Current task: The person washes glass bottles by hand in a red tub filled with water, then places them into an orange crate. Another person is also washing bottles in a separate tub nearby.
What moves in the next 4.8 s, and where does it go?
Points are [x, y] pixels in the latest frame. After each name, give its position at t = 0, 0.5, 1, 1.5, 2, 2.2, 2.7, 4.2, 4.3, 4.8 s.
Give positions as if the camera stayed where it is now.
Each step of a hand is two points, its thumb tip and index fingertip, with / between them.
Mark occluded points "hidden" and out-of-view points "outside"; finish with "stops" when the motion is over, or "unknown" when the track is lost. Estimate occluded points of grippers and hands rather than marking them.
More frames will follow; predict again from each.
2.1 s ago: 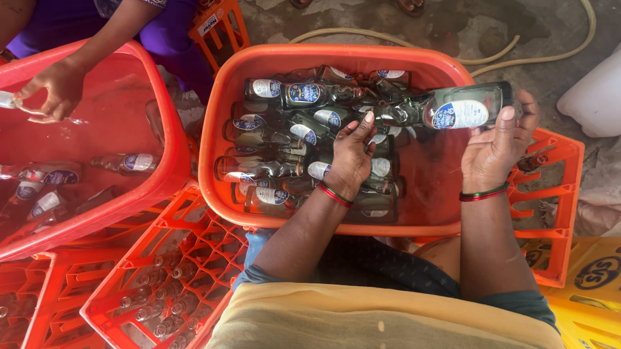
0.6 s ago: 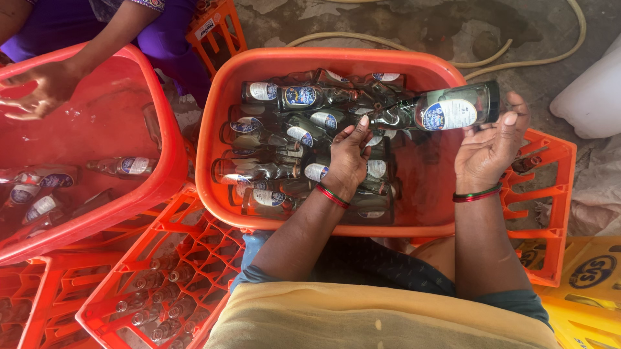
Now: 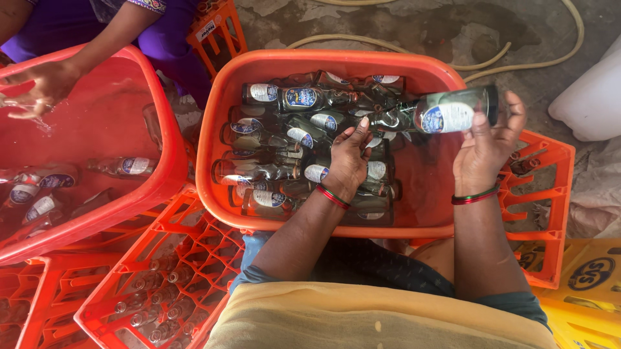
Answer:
glass bottle with blue and white label: [437, 112] [431, 119] [401, 126] [396, 130] [399, 129] [400, 130] [403, 129] [410, 129] stops
left hand: [365, 122]/[356, 127] [347, 114]/[354, 115] [356, 112]/[360, 103] [344, 118]/[348, 123] [348, 120]/[353, 126] [347, 119]/[353, 127] [348, 121]/[354, 128] [351, 122]/[357, 129] stops
right hand: [480, 113]/[512, 94] [486, 115]/[491, 103] [434, 125]/[419, 132] [437, 125]/[427, 135] [445, 119]/[434, 136] [446, 119]/[436, 136] [448, 118]/[437, 133] [454, 114]/[453, 137] stops

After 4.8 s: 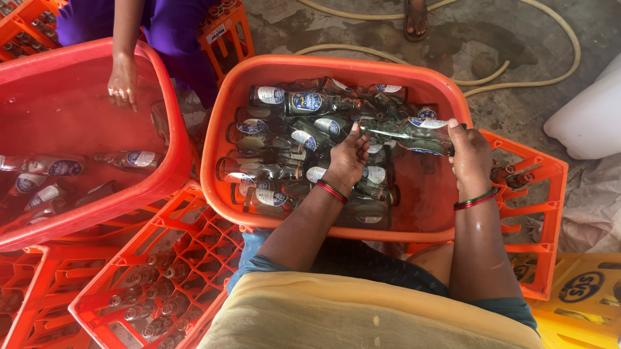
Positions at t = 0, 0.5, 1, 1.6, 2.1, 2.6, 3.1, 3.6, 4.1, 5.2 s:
glass bottle with blue and white label: [412, 134] [406, 135] [399, 141] [401, 139] [404, 136] [417, 137] [446, 128] [457, 120] [420, 154] [503, 185]
left hand: [356, 126]/[360, 134] [364, 120]/[364, 122] [347, 121]/[350, 135] [349, 124]/[354, 139] [350, 125]/[356, 138] [361, 134]/[368, 145] [363, 137]/[365, 146] [369, 140]/[374, 156] [423, 145]/[402, 135] [418, 151]/[416, 145]
right hand: [453, 120]/[455, 142] [444, 128]/[420, 145] [435, 133]/[421, 152] [438, 126]/[431, 134] [443, 121]/[435, 137] [446, 121]/[455, 131] [475, 98]/[486, 112] [486, 92]/[501, 94] [460, 147]/[464, 162] [504, 177]/[519, 177]

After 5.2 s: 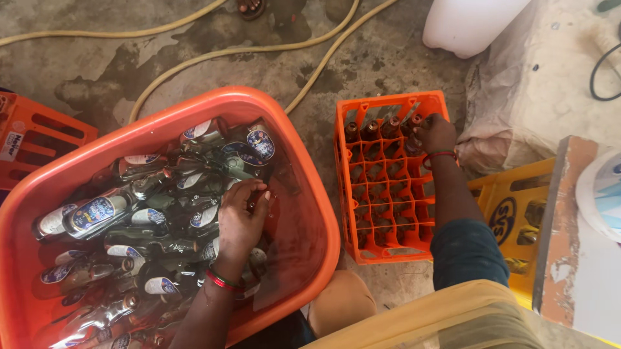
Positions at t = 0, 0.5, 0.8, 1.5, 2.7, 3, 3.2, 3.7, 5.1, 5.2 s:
glass bottle with blue and white label: [417, 139] [431, 156] [422, 172] stops
glass bottle with blue and white label: hidden hidden hidden hidden [289, 204] [268, 213] [247, 219] [232, 213] [221, 206] [252, 201]
left hand: [265, 195]/[261, 189] [227, 198]/[222, 192] [184, 215]/[176, 209] [206, 229]/[198, 221] [229, 232]/[218, 218] [246, 248]/[231, 214] [217, 230]/[187, 209] [177, 228]/[161, 219] [146, 208]/[167, 203] [174, 210]/[184, 201]
right hand: [415, 129]/[429, 121] [423, 142]/[430, 136] [328, 147]/[324, 146] [278, 174]/[276, 149] [321, 192]/[280, 164] [307, 220]/[280, 188] [282, 230]/[263, 193] [278, 177]/[267, 189] [286, 174]/[278, 175] [289, 172]/[280, 174]

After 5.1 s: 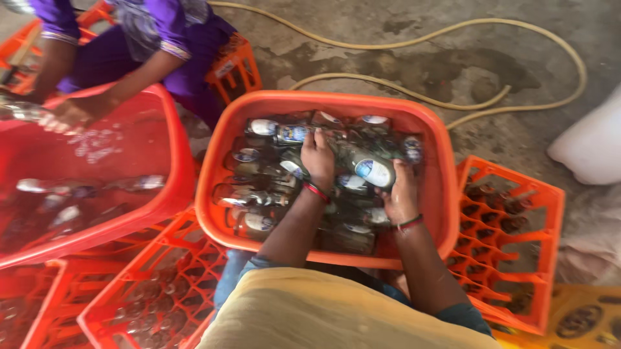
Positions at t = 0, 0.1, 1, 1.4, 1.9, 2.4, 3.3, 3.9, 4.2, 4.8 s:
glass bottle with blue and white label: [361, 163] [387, 168] [375, 159] [369, 161] [378, 152] [383, 155] [392, 153] [393, 153] [385, 151] [377, 157]
left hand: [327, 136]/[335, 141] [355, 142]/[357, 142] [322, 140]/[337, 134] [332, 144]/[340, 145] [330, 146]/[332, 150] [349, 144]/[346, 139] [352, 147]/[354, 156] [351, 147]/[339, 150] [362, 139]/[352, 131] [335, 141]/[339, 149]
right hand: [413, 165]/[403, 164] [414, 166]/[404, 165] [413, 154]/[397, 154] [413, 162]/[406, 157] [426, 140]/[421, 141] [424, 149]/[417, 151] [434, 147]/[430, 143] [436, 147]/[433, 143] [426, 159]/[401, 159] [408, 155]/[408, 154]

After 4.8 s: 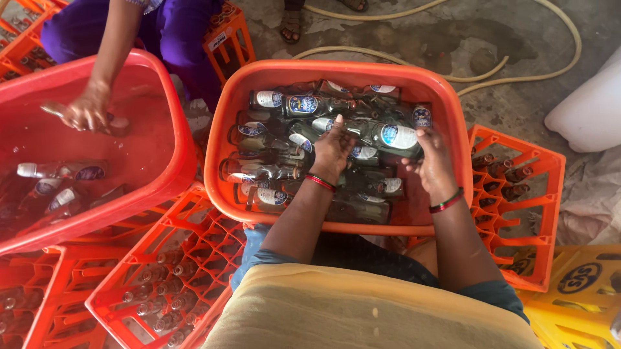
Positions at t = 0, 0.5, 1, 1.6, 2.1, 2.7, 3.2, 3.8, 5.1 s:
glass bottle with blue and white label: [384, 135] [386, 128] [387, 129] [381, 134] [382, 131] [384, 130] [387, 130] [392, 129] [385, 110]
left hand: [339, 119]/[342, 127] [341, 117]/[344, 128] [352, 114]/[347, 113] [337, 122]/[342, 128] [337, 120]/[344, 128] [340, 119]/[347, 130] [341, 120]/[350, 127] [343, 121]/[352, 128] [348, 115]/[365, 128]
right hand: [419, 131]/[417, 130] [430, 126]/[424, 129] [421, 133]/[396, 143] [415, 127]/[409, 135] [416, 123]/[412, 134] [421, 120]/[418, 130] [425, 117]/[421, 126] [427, 114]/[425, 123] [403, 102]/[422, 99]

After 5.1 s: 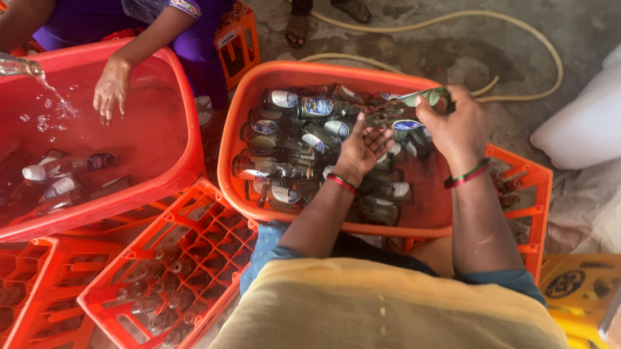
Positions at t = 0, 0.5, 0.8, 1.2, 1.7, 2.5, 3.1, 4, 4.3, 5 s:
glass bottle with blue and white label: [408, 110] [481, 148] [570, 152] [510, 174] [480, 188] [488, 194] stops
glass bottle with blue and white label: hidden hidden hidden hidden hidden hidden hidden [399, 164] [406, 170] [395, 149]
left hand: [360, 116]/[376, 129] [461, 168]/[466, 131] [541, 174]/[551, 130] [414, 147]/[414, 137] [372, 144]/[372, 138] [359, 142]/[355, 137] [375, 158]/[378, 152] [370, 161]/[369, 153] [368, 161]/[368, 152] [396, 138]/[387, 116]
right hand: [421, 104]/[438, 102] [469, 159]/[500, 134] [557, 149]/[576, 139] [514, 170]/[526, 168] [477, 186]/[482, 184] [390, 150]/[388, 148] [390, 155]/[389, 147] [402, 184]/[408, 182] [409, 194]/[418, 183] [393, 182]/[399, 146]

